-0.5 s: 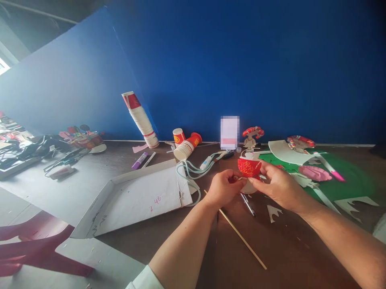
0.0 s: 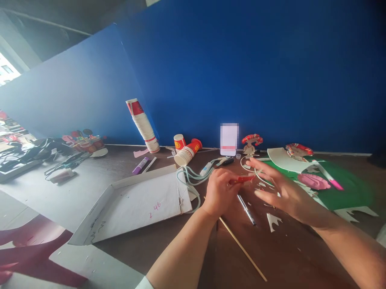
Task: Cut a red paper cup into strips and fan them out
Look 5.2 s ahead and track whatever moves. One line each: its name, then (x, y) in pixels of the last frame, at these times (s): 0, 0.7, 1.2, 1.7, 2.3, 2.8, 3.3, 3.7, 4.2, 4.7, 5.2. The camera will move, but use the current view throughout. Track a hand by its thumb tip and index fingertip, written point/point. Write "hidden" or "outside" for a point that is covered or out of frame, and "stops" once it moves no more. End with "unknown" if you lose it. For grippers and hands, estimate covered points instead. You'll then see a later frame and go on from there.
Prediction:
paper cup doll with red fringed headdress: (240, 181) (257, 185) (258, 179) (249, 181) (247, 183) (248, 184) (247, 185) (240, 185) (212, 138) (210, 138) (209, 141)
left hand: (242, 183)/(241, 182) (247, 188)/(254, 190) (228, 183)/(224, 162) (249, 184)/(247, 180) (249, 184)/(246, 185) (250, 188)/(246, 182) (246, 182)/(238, 179) (239, 179)/(233, 176) (210, 138)/(206, 135) stops
right hand: (257, 184)/(252, 160) (257, 184)/(252, 177) (259, 179)/(253, 171) (253, 181)/(248, 175) (255, 178)/(245, 170) (250, 182)/(248, 176) (248, 185)/(248, 178) (242, 186)/(243, 176) (239, 195)/(241, 178) (237, 196)/(237, 182) (236, 195)/(235, 183)

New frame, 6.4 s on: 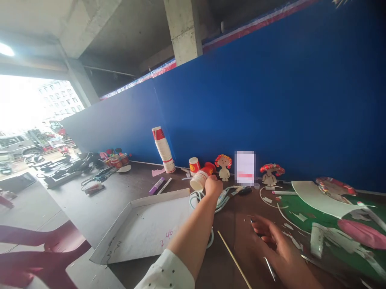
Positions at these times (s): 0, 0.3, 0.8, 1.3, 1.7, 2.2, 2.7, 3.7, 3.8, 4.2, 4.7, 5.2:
paper cup doll with red fringed headdress: (224, 167) (224, 167) (225, 165) (225, 162) (274, 199) (290, 217) (288, 216) (284, 211) (285, 213) stops
left hand: (221, 183)/(221, 179) (221, 176)/(220, 173) (226, 171)/(222, 167) (227, 167)/(223, 164) (272, 207)/(263, 200) (283, 227)/(275, 217) (284, 227)/(272, 215) (279, 221)/(272, 212) stops

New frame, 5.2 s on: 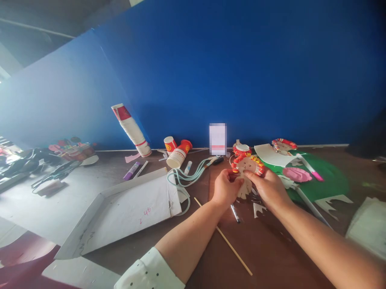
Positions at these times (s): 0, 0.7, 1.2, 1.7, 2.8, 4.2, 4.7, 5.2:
paper cup doll with red fringed headdress: (247, 172) (247, 169) (246, 170) (239, 175) (246, 183) (245, 182) (241, 180) (241, 180)
left hand: (243, 179)/(237, 173) (243, 178)/(237, 172) (245, 176)/(238, 172) (242, 172)/(239, 171) (250, 178)/(246, 180) (246, 179)/(244, 180) (240, 175)/(240, 175) (241, 175)/(241, 176)

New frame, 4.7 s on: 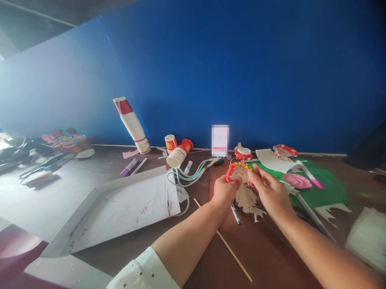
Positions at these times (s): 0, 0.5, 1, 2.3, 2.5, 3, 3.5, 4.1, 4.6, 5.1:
left hand: (242, 178)/(242, 179) (243, 178)/(242, 179) (244, 179)/(243, 180) (245, 180)/(244, 180) (245, 180)/(244, 180) (244, 180)/(244, 180) (244, 180)/(244, 180) (241, 175)/(238, 175) (246, 176)/(239, 171) (233, 170)/(234, 166)
right hand: (251, 172)/(252, 165) (250, 174)/(246, 175) (251, 173)/(251, 168) (252, 172)/(253, 168) (252, 172)/(252, 168) (252, 172)/(251, 166) (251, 171)/(251, 166) (240, 178)/(243, 174) (244, 177)/(245, 175) (244, 179)/(246, 175)

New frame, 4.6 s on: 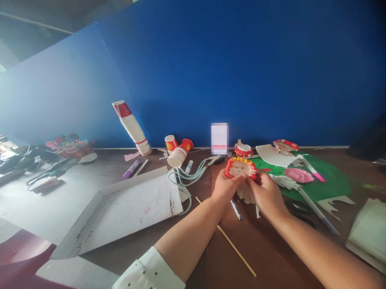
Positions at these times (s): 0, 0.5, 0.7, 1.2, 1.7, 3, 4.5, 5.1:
left hand: (246, 172)/(240, 168) (233, 167)/(234, 163) (233, 167)/(234, 164) (237, 169)/(233, 159) (236, 171)/(234, 159) (245, 173)/(240, 172) (240, 168)/(236, 170) (241, 169)/(237, 171)
right hand: (244, 174)/(246, 172) (244, 175)/(246, 172) (243, 175)/(245, 172) (238, 179)/(239, 174) (239, 180)/(238, 175) unknown

